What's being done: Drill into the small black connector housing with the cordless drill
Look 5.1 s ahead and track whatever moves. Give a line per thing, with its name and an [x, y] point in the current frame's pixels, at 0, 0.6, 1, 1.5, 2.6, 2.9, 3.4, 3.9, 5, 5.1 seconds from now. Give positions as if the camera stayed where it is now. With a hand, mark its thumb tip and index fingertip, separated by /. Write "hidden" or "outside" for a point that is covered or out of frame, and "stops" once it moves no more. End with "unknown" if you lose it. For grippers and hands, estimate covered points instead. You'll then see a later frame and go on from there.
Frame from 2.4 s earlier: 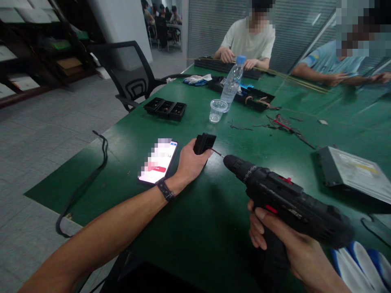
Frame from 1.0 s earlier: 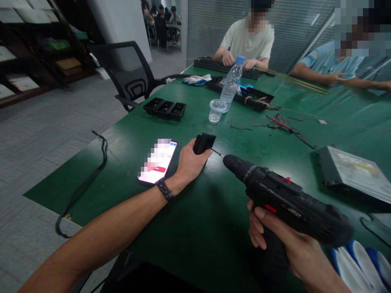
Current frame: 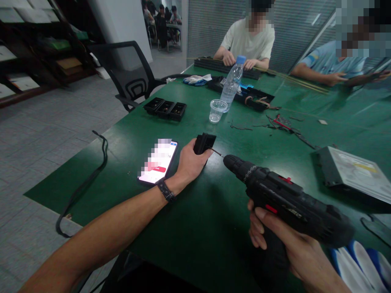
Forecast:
black cordless drill: [282, 202] [281, 202] [281, 202] [282, 202] [282, 201] [284, 201] [283, 200] [284, 208] [287, 216] [288, 216]
left hand: [212, 150]/[208, 147] [211, 150]/[208, 147] [212, 150]/[208, 146] [212, 150]/[208, 147] [215, 153]/[209, 146] [214, 152]/[208, 146] [215, 152]/[208, 146] [214, 156]/[208, 147] stops
right hand: [256, 208]/[250, 210] [257, 209]/[250, 211] [257, 209]/[250, 212] [257, 209]/[250, 211] [255, 208]/[251, 216] [256, 206]/[248, 208] [257, 208]/[250, 210] [257, 213]/[255, 212] [257, 220]/[257, 218] [258, 221]/[257, 219]

